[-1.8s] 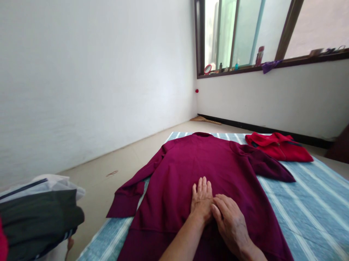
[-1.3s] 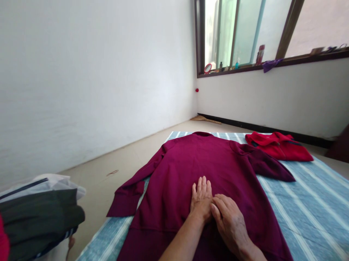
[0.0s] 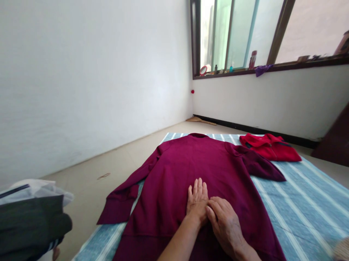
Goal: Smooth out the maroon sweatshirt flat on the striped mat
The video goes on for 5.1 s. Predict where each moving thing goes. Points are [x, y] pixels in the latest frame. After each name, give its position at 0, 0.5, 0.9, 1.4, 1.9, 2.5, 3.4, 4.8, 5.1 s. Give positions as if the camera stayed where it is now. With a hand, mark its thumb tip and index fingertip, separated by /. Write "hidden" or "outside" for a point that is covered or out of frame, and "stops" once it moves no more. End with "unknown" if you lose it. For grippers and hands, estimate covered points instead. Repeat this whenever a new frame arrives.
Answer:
maroon sweatshirt: [197, 182] [199, 183] [200, 184] [201, 186] [199, 186] [196, 185] [190, 174] [194, 183] [196, 185]
left hand: [206, 198]/[205, 183] [207, 206]/[201, 187] [208, 208]/[201, 190] [207, 209]/[201, 192] [196, 215]/[193, 198] [195, 218]/[194, 205] [203, 208]/[198, 194] [202, 211]/[197, 199] [200, 212]/[198, 201]
right hand: [209, 208]/[207, 208] [209, 210]/[207, 206] [209, 212]/[208, 207] [209, 213]/[208, 209] [209, 210]/[208, 208] [209, 205]/[210, 208] [208, 198]/[215, 203] [209, 203]/[212, 210] [209, 205]/[211, 211]

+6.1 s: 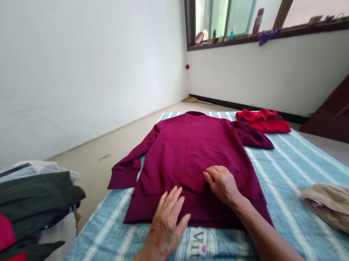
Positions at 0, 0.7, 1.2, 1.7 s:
left hand: [183, 212]/[186, 199] [180, 219]/[187, 209] [181, 219]/[192, 210] [180, 222]/[191, 216]
right hand: [205, 173]/[206, 178] [209, 219]/[203, 214] [214, 219]/[202, 212] [215, 226]/[202, 219]

